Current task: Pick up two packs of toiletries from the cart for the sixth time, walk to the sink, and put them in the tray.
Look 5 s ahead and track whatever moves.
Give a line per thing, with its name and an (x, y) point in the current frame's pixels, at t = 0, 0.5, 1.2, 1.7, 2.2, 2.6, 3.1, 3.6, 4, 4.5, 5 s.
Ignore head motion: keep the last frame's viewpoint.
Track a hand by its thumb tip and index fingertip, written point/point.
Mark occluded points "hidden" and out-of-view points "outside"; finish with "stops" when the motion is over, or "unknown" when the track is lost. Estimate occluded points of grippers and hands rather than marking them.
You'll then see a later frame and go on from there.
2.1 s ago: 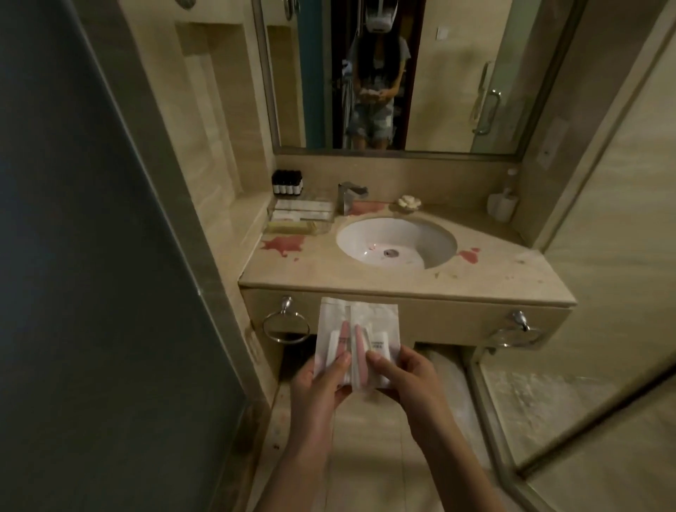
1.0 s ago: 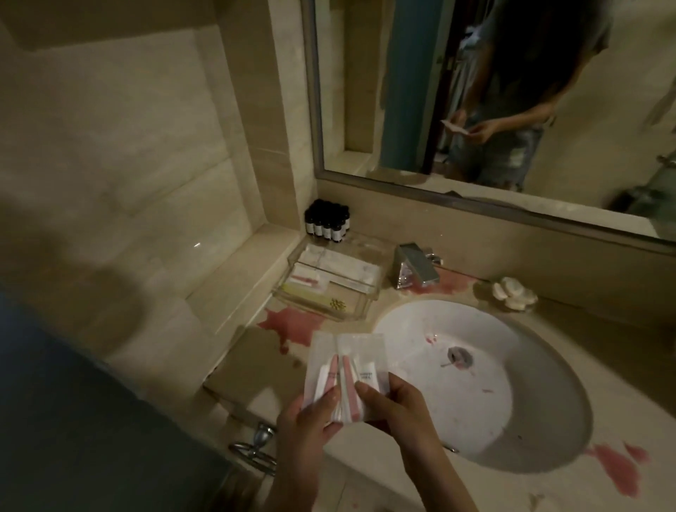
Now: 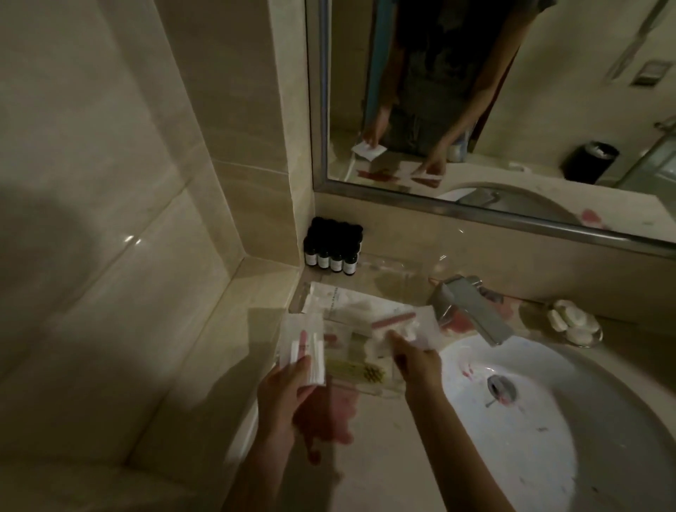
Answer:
clear vanity kit with pink nail file: (405, 330) (386, 340) (376, 347) (375, 346) (374, 347) (378, 350) (378, 350) hidden hidden hidden hidden
clear vanity kit with pink nail file: (301, 347) (313, 351) (316, 353) (313, 355) (302, 356) (310, 357) (325, 362) (365, 347) (380, 349) stops
left hand: (310, 362)/(305, 358) (318, 365)/(314, 363) (322, 367)/(315, 363) (322, 366)/(324, 369) (312, 371)/(303, 361) (318, 370)/(307, 364) (319, 364)/(316, 371) (360, 358)/(357, 352) (350, 359)/(353, 338) (370, 366)/(374, 339) (369, 375)/(377, 344)
right hand: (390, 337)/(394, 337) (381, 349)/(395, 341) (383, 350)/(396, 343) (381, 350)/(388, 347) (378, 366)/(407, 345) (343, 355)/(349, 340) (355, 360)/(350, 351) (378, 357)/(382, 349) (393, 344)/(400, 353) (381, 343)/(395, 359) (397, 359)/(406, 343)

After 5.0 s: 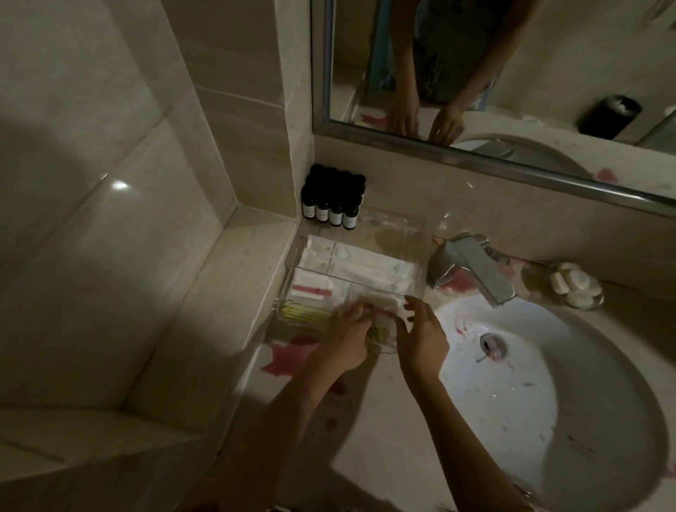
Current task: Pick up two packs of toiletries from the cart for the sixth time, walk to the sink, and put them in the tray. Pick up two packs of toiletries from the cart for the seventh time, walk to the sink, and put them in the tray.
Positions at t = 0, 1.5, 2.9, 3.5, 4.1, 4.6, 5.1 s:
left hand: (366, 331)/(375, 302) (374, 329)/(378, 309) outside unknown
right hand: (395, 317)/(405, 301) (399, 326)/(395, 310) outside unknown

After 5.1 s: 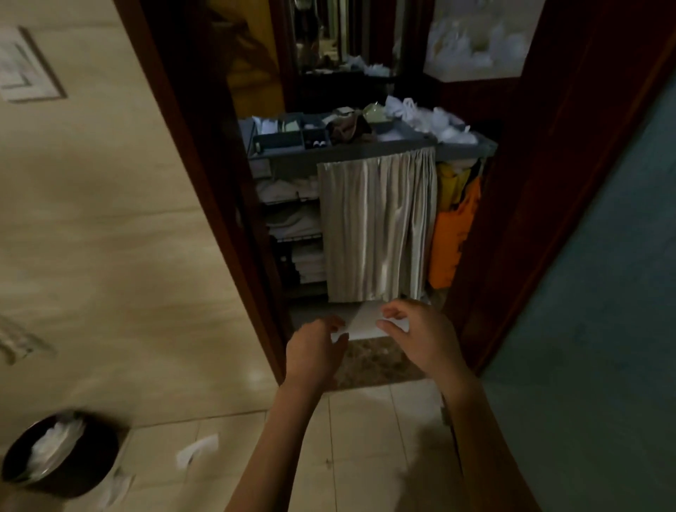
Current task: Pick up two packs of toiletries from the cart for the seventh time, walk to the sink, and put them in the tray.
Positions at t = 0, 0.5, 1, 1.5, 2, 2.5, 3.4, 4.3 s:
frosted shaving kit packet: hidden hidden hidden (311, 127) (311, 127) (311, 127) (311, 127) (307, 108)
left hand: (346, 331)/(344, 317) (319, 263)/(320, 255) (333, 226)/(333, 222) (350, 177)/(348, 174) (328, 137)/(329, 132) (302, 123)/(303, 118) (298, 124)/(298, 118) (295, 117)/(297, 118)
right hand: (377, 321)/(379, 309) (340, 262)/(342, 257) (346, 221)/(349, 220) (361, 169)/(360, 167) (340, 134)/(338, 133) (317, 120)/(315, 119) (310, 128)/(307, 130) (314, 109)/(310, 104)

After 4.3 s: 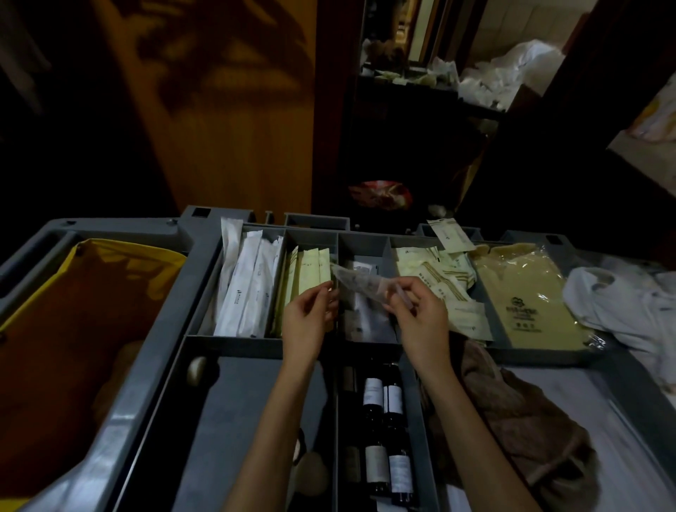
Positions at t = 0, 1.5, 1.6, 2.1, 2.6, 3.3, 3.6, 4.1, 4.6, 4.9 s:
frosted shaving kit packet: (370, 287) (318, 306) (317, 306) (317, 305) (327, 298) (400, 342) (551, 458) hidden hidden hidden
frosted shaving kit packet: (367, 311) (367, 311) (347, 291) (339, 287) (397, 298) outside hidden hidden hidden hidden
left hand: (325, 289)/(332, 284) (308, 290)/(306, 289) (307, 291)/(303, 290) (310, 290)/(300, 284) (326, 293)/(303, 283) (385, 307)/(390, 304) (549, 403)/(547, 404) unknown
right hand: (389, 294)/(383, 290) (366, 314)/(359, 292) (362, 313)/(367, 285) (352, 308)/(358, 300) (381, 299)/(390, 286) (581, 370)/(556, 365) outside unknown

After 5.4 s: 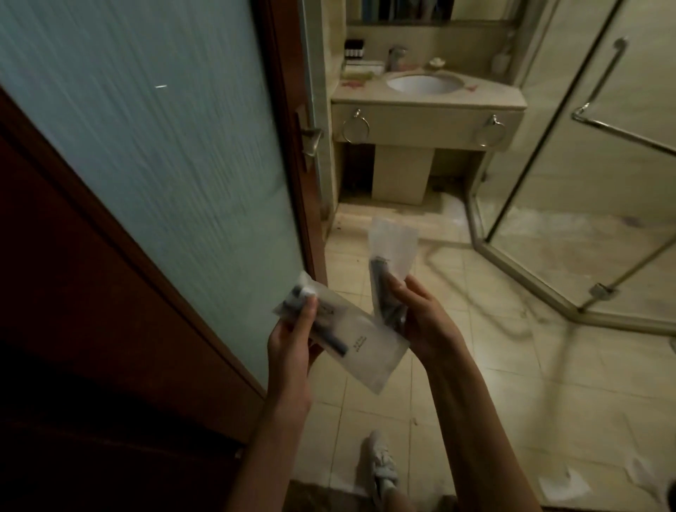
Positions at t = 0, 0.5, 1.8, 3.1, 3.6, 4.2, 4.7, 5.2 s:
frosted shaving kit packet: (343, 331) (396, 222) (422, 104) (400, 61) (370, 54) (361, 52) (352, 52) (346, 57)
frosted shaving kit packet: (391, 274) (428, 172) (462, 114) (413, 68) (380, 55) (372, 52) (369, 50) (361, 62)
left hand: (314, 302)/(315, 298) (374, 195)/(372, 195) (414, 107)/(403, 110) (403, 64)/(397, 68) (377, 60)/(371, 62) (369, 51)/(363, 63) (358, 51)/(355, 61) (351, 59)/(347, 64)
right hand: (385, 283)/(374, 271) (423, 169)/(407, 178) (469, 101)/(457, 103) (414, 58)/(405, 63) (380, 42)/(371, 50) (370, 54)/(367, 58) (371, 49)/(369, 54) (366, 58)/(367, 59)

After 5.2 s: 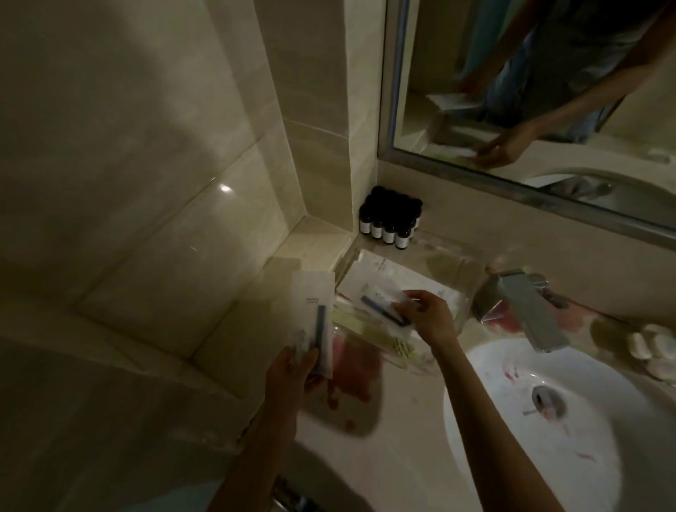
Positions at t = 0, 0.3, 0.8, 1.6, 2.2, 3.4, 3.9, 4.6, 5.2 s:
frosted shaving kit packet: (313, 322) (309, 319) (312, 318) (348, 320) (350, 320) (383, 331) (382, 313) (369, 302) (372, 309)
frosted shaving kit packet: (380, 301) (366, 299) (373, 299) (413, 314) (418, 314) (418, 314) (418, 314) (418, 314) hidden
left hand: (319, 354)/(312, 348) (314, 351)/(309, 343) (315, 348)/(312, 341) (348, 347)/(347, 343) (353, 347)/(346, 344) (362, 329)/(360, 317) (336, 311)/(338, 294) (342, 330)/(342, 298) (360, 344)/(356, 298)
right hand: (395, 302)/(402, 295) (382, 308)/(388, 298) (392, 309)/(395, 301) (431, 333)/(429, 319) (398, 342)/(385, 328) (403, 321)/(400, 309) (397, 322)/(402, 315) (379, 304)/(387, 301) (397, 319)/(400, 307)

